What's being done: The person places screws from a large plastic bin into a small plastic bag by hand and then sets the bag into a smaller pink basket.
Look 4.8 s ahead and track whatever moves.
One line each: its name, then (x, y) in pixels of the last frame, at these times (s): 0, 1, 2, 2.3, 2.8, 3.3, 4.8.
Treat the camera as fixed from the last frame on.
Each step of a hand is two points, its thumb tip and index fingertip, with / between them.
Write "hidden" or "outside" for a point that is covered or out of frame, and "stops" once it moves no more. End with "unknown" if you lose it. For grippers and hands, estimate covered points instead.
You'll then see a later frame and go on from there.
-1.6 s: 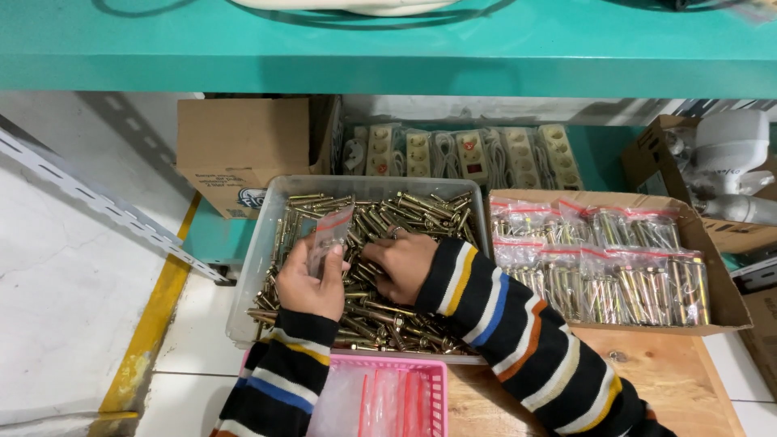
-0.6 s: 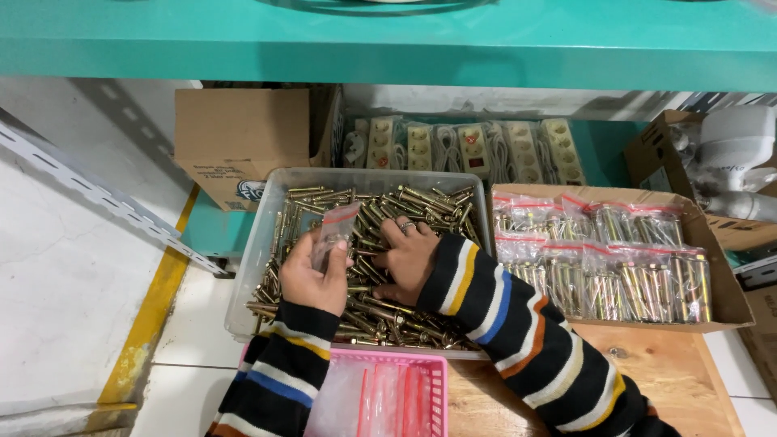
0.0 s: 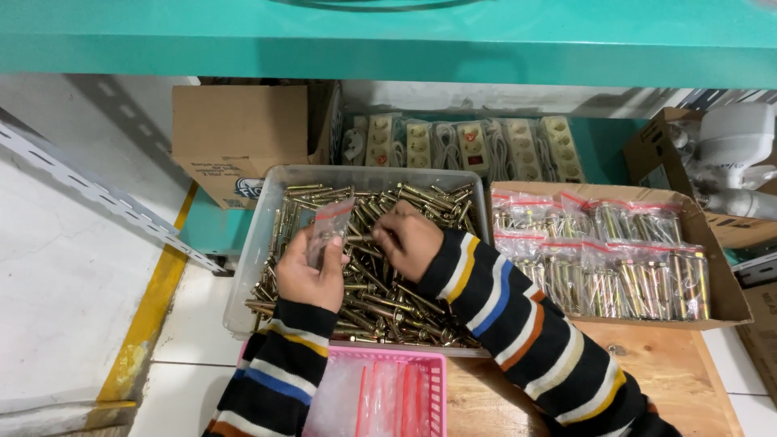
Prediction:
small clear zip bag with red seal: (329, 232) (334, 237) (346, 242) (342, 242) (341, 242) (350, 250) (360, 261)
gold anchor bolt: (362, 239) (361, 243) (363, 243) (364, 237) (366, 236) (387, 203) (352, 247)
left hand: (335, 239)/(334, 229) (337, 241)/(332, 229) (366, 260)/(356, 239) (366, 256)/(355, 238) (364, 253)/(353, 240) (343, 243)/(366, 239) (339, 241)/(351, 274)
right hand: (376, 235)/(377, 241) (364, 255)/(360, 243) (365, 234)/(366, 233) (363, 244)/(367, 224) (368, 239)/(365, 222) (405, 190)/(407, 179) (359, 234)/(351, 232)

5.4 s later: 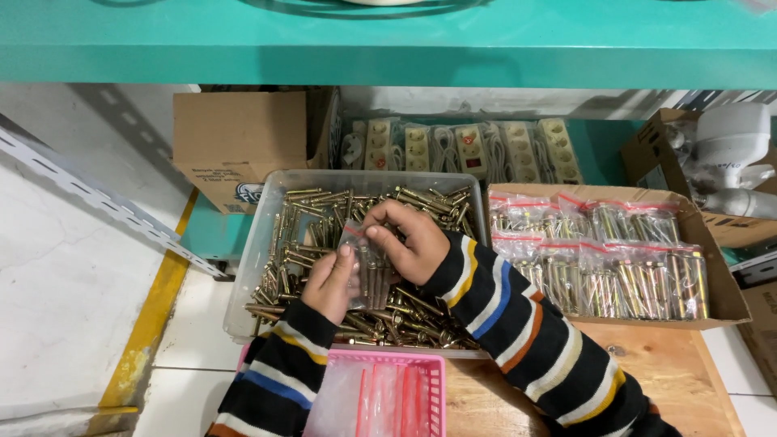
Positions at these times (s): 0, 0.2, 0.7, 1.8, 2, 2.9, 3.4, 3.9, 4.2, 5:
small clear zip bag with red seal: (367, 263) (368, 264) (368, 261) (307, 228) (301, 228) (312, 230) (318, 231) (324, 231) (325, 230) (315, 231)
left hand: (352, 244)/(366, 269) (375, 250)/(382, 259) (382, 273)/(386, 255) (321, 238)/(316, 230) (319, 235)/(319, 224) (325, 240)/(326, 226) (330, 241)/(332, 229) (329, 240)/(339, 243) (331, 240)/(337, 240) (322, 240)/(326, 232)
right hand: (367, 225)/(359, 224) (366, 228)/(362, 226) (373, 223)/(365, 226) (375, 286)/(357, 266) (374, 303)/(349, 284) (366, 257)/(359, 252) (376, 271)/(367, 263) (358, 301)/(356, 285) (366, 319)/(364, 291) (363, 275)/(362, 270)

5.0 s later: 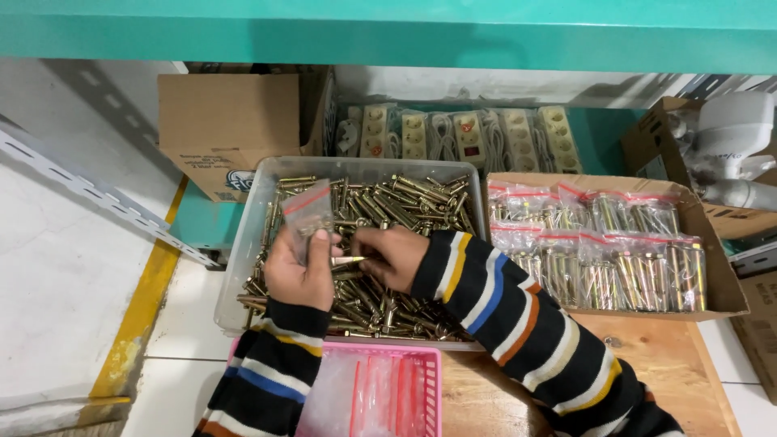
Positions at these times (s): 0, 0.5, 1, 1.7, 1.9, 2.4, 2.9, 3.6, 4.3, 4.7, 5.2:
small clear zip bag with red seal: (310, 221) (300, 218) (330, 228) (330, 229) (334, 231) (340, 240) (358, 253) (363, 256) stops
gold anchor bolt: (348, 260) (355, 220) (363, 219) (363, 221) (362, 227) (378, 202) (386, 192) (355, 227) (357, 235) hidden hidden
left hand: (318, 231)/(321, 222) (311, 229)/(314, 223) (355, 244)/(340, 228) (351, 241)/(338, 229) (352, 243)/(340, 229) (340, 235)/(359, 231) (352, 246)/(376, 235) (352, 243)/(375, 243) (362, 230)/(376, 267) (353, 229)/(367, 238) (352, 230)/(351, 275)
right hand: (360, 266)/(359, 261) (354, 240)/(346, 205) (356, 228)/(359, 198) (377, 202)/(362, 198) (366, 209)/(360, 203) (390, 186)/(388, 171) (400, 179)/(404, 165) (365, 212)/(373, 192) (363, 211)/(367, 198) (353, 235)/(345, 221) (365, 225)/(357, 226)

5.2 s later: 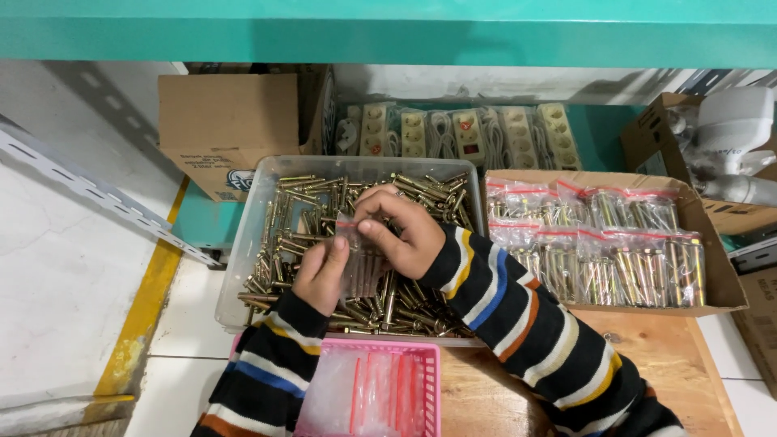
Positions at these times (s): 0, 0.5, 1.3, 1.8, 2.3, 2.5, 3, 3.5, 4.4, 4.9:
small clear zip bag with red seal: (361, 257) (362, 249) (314, 232) (298, 231) (294, 229) (294, 229) (301, 229) (298, 229) (326, 233) (328, 233)
left hand: (350, 227)/(349, 271) (382, 255)/(385, 249) (320, 231)/(329, 226) (302, 229)/(312, 219) (296, 229)/(300, 214) (297, 228)/(299, 212) (303, 228)/(304, 211) (300, 229)/(300, 211) (325, 235)/(329, 219) (325, 237)/(331, 224)
right hand: (361, 221)/(354, 222) (360, 216)/(364, 205) (373, 267)/(356, 237) (375, 272)/(361, 256) (368, 246)/(339, 230) (397, 231)/(381, 216) (377, 277)/(362, 249) (365, 226)/(353, 231) (369, 244)/(363, 228) (395, 273)/(411, 271)

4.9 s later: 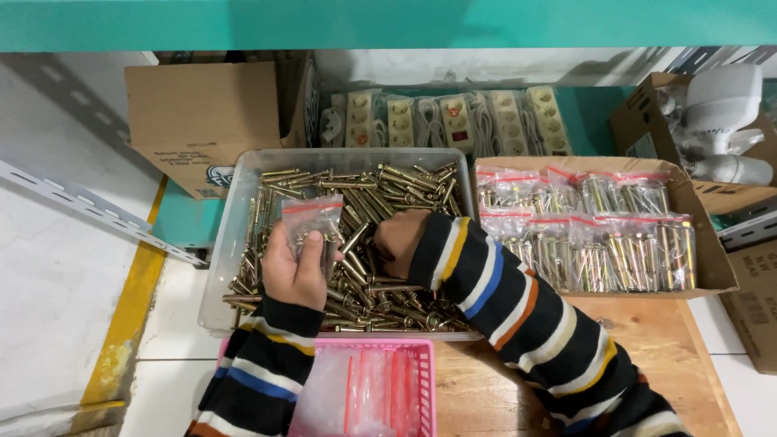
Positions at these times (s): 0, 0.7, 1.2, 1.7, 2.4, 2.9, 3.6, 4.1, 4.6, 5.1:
small clear zip bag with red seal: (313, 232) (312, 236) (313, 237) (334, 242) (349, 248) (353, 253) (352, 258) (351, 258) (351, 250) (357, 251)
gold anchor bolt: hidden (348, 229) (350, 205) (366, 192) (359, 191) (345, 224) hidden hidden hidden hidden
left hand: (310, 236)/(316, 222) (315, 236)/(318, 222) (314, 234)/(317, 218) (320, 232)/(345, 218) (339, 237)/(363, 220) (343, 236)/(357, 251) (327, 242)/(357, 233) (328, 235)/(364, 243) (360, 264)/(362, 248) (353, 242)/(363, 232)
right hand: (386, 268)/(402, 265) (343, 239)/(346, 237) (354, 205)/(343, 216) (365, 177)/(351, 179) (371, 177)/(376, 160) (349, 207)/(355, 188) (334, 229)/(335, 229) (344, 223)/(338, 223) (346, 213)/(344, 212) (346, 206)/(353, 204)

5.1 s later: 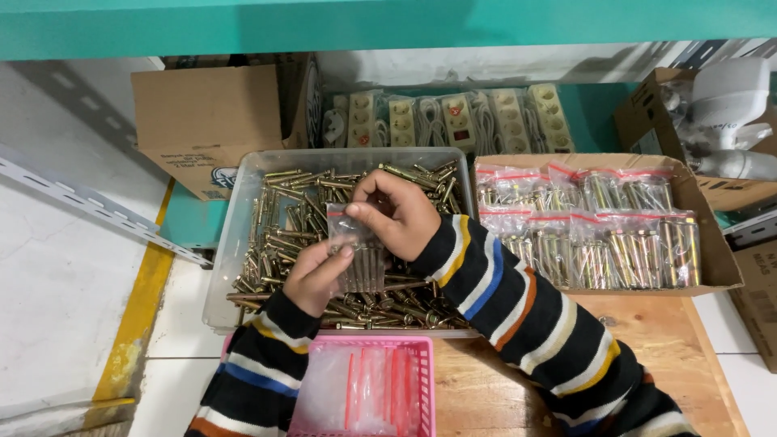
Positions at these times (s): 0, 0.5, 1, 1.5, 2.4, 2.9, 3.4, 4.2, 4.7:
small clear zip bag with red seal: (357, 249) (342, 240) (341, 240) (339, 239) (365, 259) (371, 265) (339, 240) (355, 215) (532, 168)
left hand: (353, 240)/(364, 230) (323, 221)/(352, 212) (328, 222)/(366, 220) (311, 232)/(336, 223) (359, 233)/(393, 236) (360, 236)/(388, 245) (322, 227)/(339, 226) (345, 222)/(340, 213) (536, 179)/(520, 165)
right hand: (346, 204)/(353, 203) (352, 191)/(354, 203) (358, 195)/(360, 204) (364, 198)/(360, 202) (339, 223)/(342, 225) (342, 221)/(344, 220) (342, 222)/(352, 223) (373, 191)/(379, 196) (560, 164)/(582, 127)

